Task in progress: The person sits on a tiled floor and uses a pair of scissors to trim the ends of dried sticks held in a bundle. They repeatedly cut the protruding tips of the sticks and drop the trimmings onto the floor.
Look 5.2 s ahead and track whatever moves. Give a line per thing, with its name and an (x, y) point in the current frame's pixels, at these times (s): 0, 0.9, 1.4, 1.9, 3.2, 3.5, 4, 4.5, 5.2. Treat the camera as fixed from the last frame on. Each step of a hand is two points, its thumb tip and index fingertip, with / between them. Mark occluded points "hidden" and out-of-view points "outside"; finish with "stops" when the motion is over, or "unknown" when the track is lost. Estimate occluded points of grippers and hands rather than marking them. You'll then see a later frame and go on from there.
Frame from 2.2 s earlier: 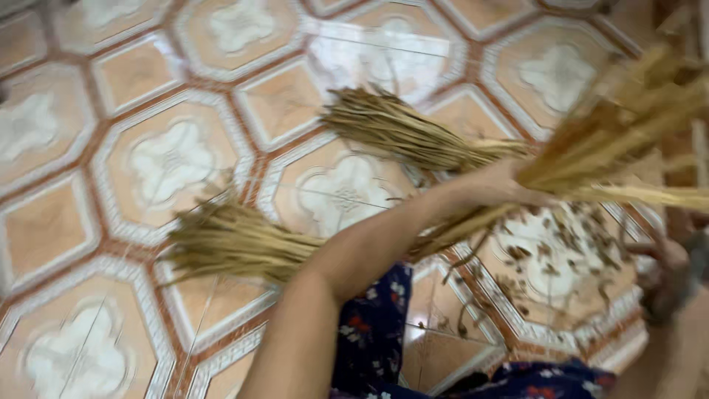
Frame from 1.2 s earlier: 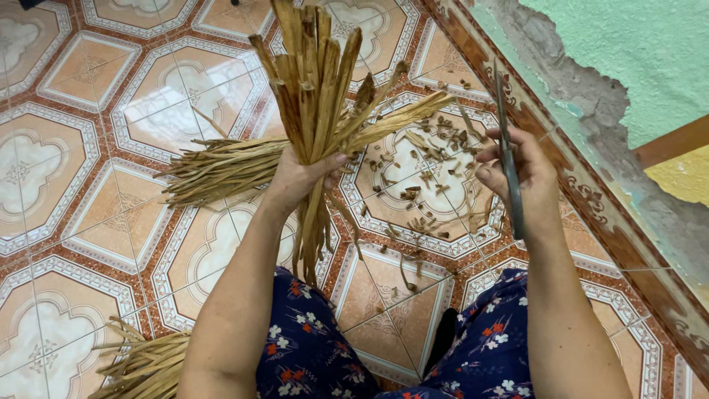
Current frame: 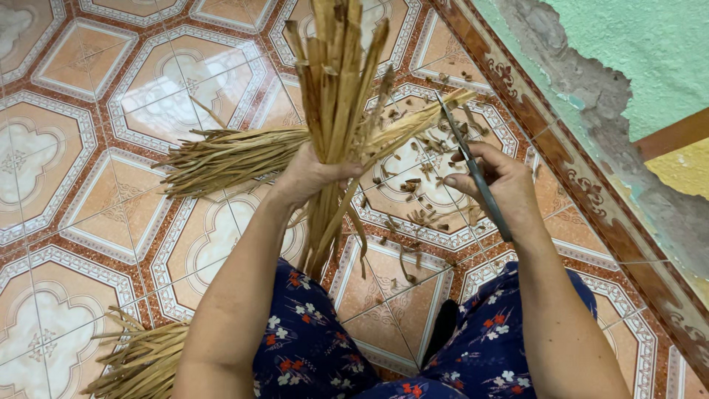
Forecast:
dark-handled metal scissors: (471, 164) (461, 169) (446, 173) (447, 171) (451, 170) (474, 155) (463, 163) (464, 162) (452, 170)
left hand: (359, 170)/(352, 152) (360, 168)/(352, 150) (359, 170)/(363, 140) (356, 154)/(354, 140) (354, 155)/(347, 141) (347, 147)/(346, 137) (346, 148)/(351, 143) (355, 159)/(355, 152) (351, 155)/(359, 146)
right hand: (446, 182)/(455, 158) (438, 193)/(446, 159) (428, 197)/(437, 164) (430, 196)/(439, 169) (429, 190)/(442, 171) (443, 173)/(456, 147) (436, 178)/(452, 153) (436, 182)/(449, 162) (428, 187)/(439, 166)

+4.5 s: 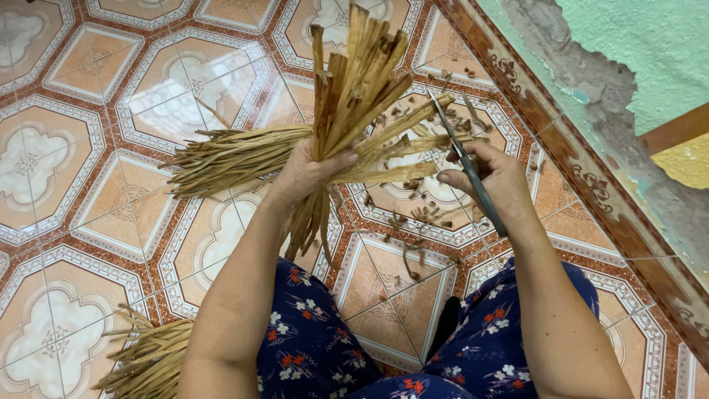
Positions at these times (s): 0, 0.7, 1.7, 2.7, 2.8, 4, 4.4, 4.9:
loose bundle of dried sticks: (329, 146) (329, 149) (333, 151) stops
dark-handled metal scissors: (465, 161) (453, 168) (443, 169) (479, 152) (461, 162) stops
left hand: (356, 158)/(356, 151) (352, 154)/(360, 145) (359, 159)/(357, 159) (355, 158)/(346, 163) (355, 157)/(348, 159) (352, 150)/(352, 140) (359, 165)/(345, 170) (351, 162)/(347, 162)
right hand: (437, 180)/(450, 161) (429, 186)/(440, 164) (421, 188)/(431, 171) (448, 160)/(461, 148) (435, 177)/(450, 161) (438, 181)/(454, 162) (438, 177)/(455, 158) (436, 179)/(453, 165)

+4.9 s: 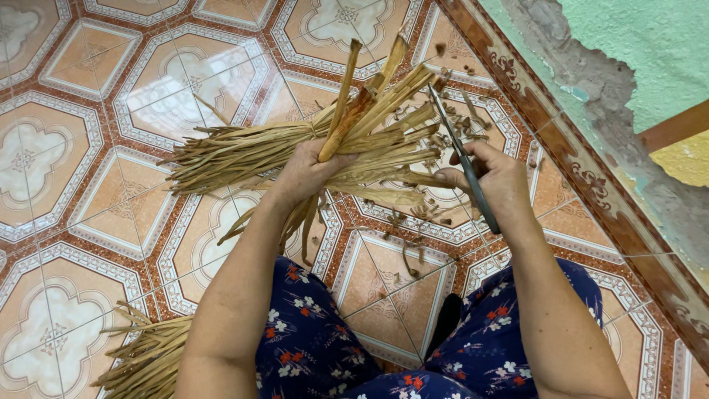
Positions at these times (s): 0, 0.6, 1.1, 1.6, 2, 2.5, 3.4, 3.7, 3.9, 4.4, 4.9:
dark-handled metal scissors: (464, 160) (452, 167) (443, 168) (444, 166) (444, 168) (450, 167) (472, 157) (480, 153) stops
left hand: (353, 159)/(349, 158) (355, 145)/(350, 148) (363, 148)/(351, 129) (361, 156)/(350, 128) (360, 156)/(349, 126) (354, 156)/(351, 114) (361, 158)/(355, 118) (362, 159)/(364, 119) (358, 158)/(367, 120) (355, 162)/(369, 127) (352, 164)/(368, 125)
right hand: (437, 176)/(455, 162) (425, 186)/(444, 161) (419, 193)/(437, 166) (421, 188)/(440, 167) (420, 188)/(436, 169) (426, 188)/(444, 163) (441, 172)/(459, 150) (448, 167)/(466, 144) (453, 167)/(473, 140) (450, 168)/(477, 142) (450, 171)/(469, 155)

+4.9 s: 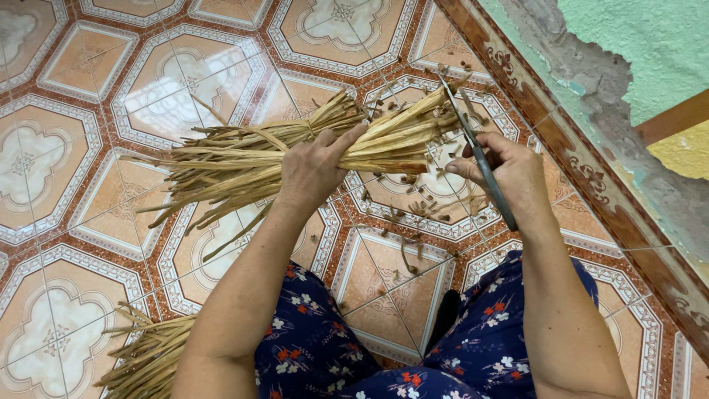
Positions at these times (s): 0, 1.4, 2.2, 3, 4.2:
loose bundle of dried sticks: (330, 157) (337, 153) (347, 171) (346, 169) (323, 159)
dark-handled metal scissors: (479, 153) (510, 126) (447, 143) (451, 144) (526, 111)
left hand: (349, 165)/(364, 125) (361, 169)/(353, 142) (365, 197)/(368, 164) (363, 192)/(367, 155) (346, 177)/(345, 148)
right hand: (447, 170)/(466, 154) (481, 135)/(513, 102) (445, 170)/(449, 130) (438, 172)/(445, 124) (505, 123)/(523, 90)

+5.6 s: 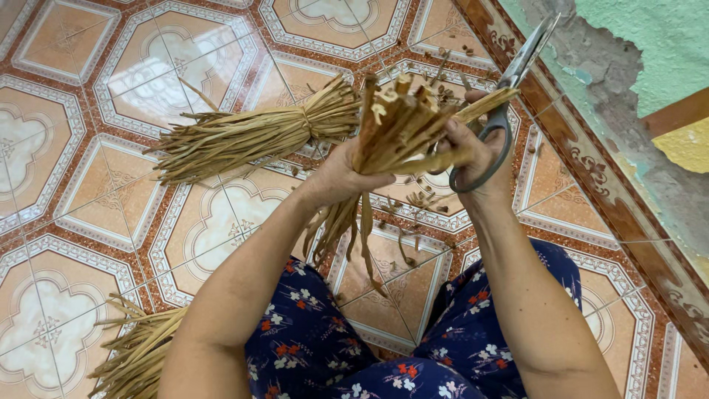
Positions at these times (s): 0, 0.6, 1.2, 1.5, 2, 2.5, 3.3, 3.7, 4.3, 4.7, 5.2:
loose bundle of dried sticks: (368, 161) (368, 155) (358, 155) (356, 141) (310, 158) (426, 178) (357, 142) (304, 121) (313, 134) (301, 129) (289, 131)
dark-handled metal scissors: (501, 105) (440, 112) (481, 114) (457, 131) (404, 150) (447, 140) (382, 168) (410, 161) (455, 144) (453, 151) (466, 143)
left hand: (393, 183)/(399, 149) (396, 167)/(394, 139) (375, 177)/(370, 156) (371, 156)/(369, 140) (375, 135)/(372, 122) (438, 230)/(466, 223) (371, 135)/(375, 121) (330, 126)/(329, 127) (339, 151)/(340, 130) (320, 135)/(322, 144) (314, 135)/(313, 138)
right hand: (449, 123)/(470, 96) (411, 139)/(425, 112) (453, 140)/(467, 103) (431, 153)/(445, 116) (427, 137)/(381, 151) (415, 153)/(401, 141) (357, 201)/(374, 161) (388, 178)/(404, 150) (432, 166)/(450, 136) (431, 171)/(445, 146) (437, 160)/(452, 131)

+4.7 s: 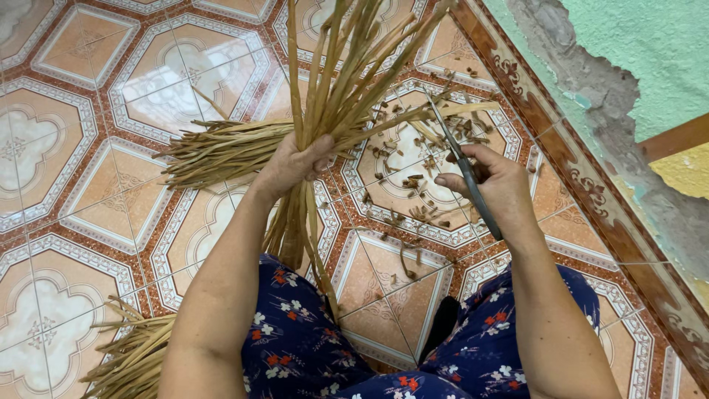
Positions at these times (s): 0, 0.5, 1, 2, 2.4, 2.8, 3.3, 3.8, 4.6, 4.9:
loose bundle of dried sticks: (312, 133) (301, 135) (313, 141) (328, 146) (324, 136) (335, 137) (341, 145) (339, 142) (259, 136) hidden
dark-handled metal scissors: (462, 162) (475, 155) (471, 155) (442, 164) (448, 165) (468, 152) (470, 150) (473, 142) (392, 210) (386, 229)
left hand: (331, 140)/(332, 149) (325, 140)/(323, 143) (337, 154)/(338, 142) (344, 157)/(346, 146) (333, 141)/(337, 147) (340, 145)/(342, 145) (347, 158)/(342, 152) (344, 155)/(339, 153) (226, 89)/(234, 106) unknown
right hand: (439, 180)/(454, 157) (446, 170)/(462, 143) (448, 171)/(457, 150) (416, 180)/(433, 159) (425, 178)/(441, 160) (444, 165)/(452, 142) (443, 159)/(456, 140) (447, 152)/(457, 138) (381, 219)/(398, 212) (380, 242)/(393, 233)

